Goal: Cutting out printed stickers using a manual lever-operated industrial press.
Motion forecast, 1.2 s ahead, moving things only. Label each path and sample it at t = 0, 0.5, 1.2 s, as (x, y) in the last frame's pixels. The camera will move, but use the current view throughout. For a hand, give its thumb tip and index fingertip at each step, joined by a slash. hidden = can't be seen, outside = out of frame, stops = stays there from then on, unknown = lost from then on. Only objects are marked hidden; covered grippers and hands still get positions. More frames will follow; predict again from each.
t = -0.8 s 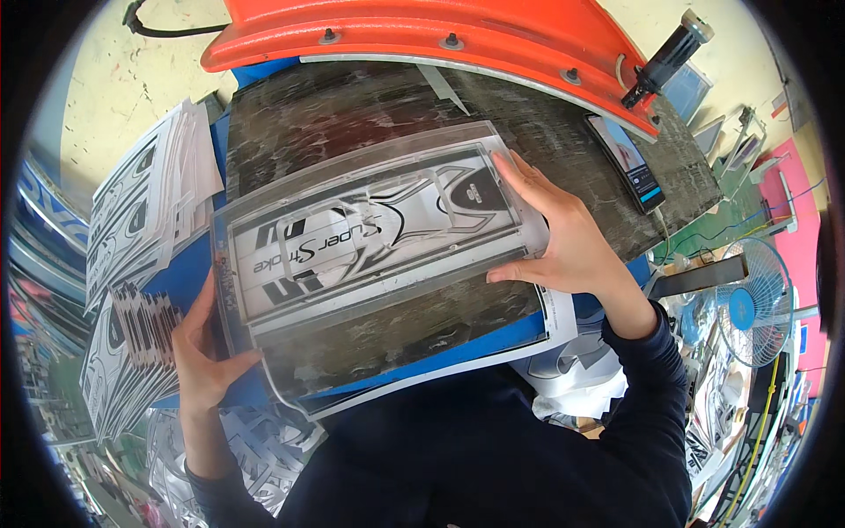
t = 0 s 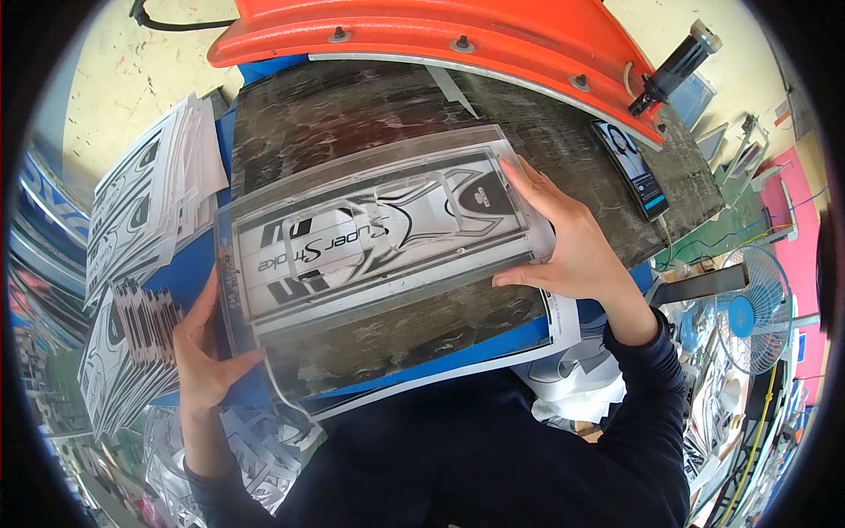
left hand: (265, 356)/(223, 267) (282, 354)/(232, 261) (218, 357)/(192, 262)
right hand: (496, 287)/(506, 162) (517, 281)/(513, 163) (654, 105)/(690, 73)

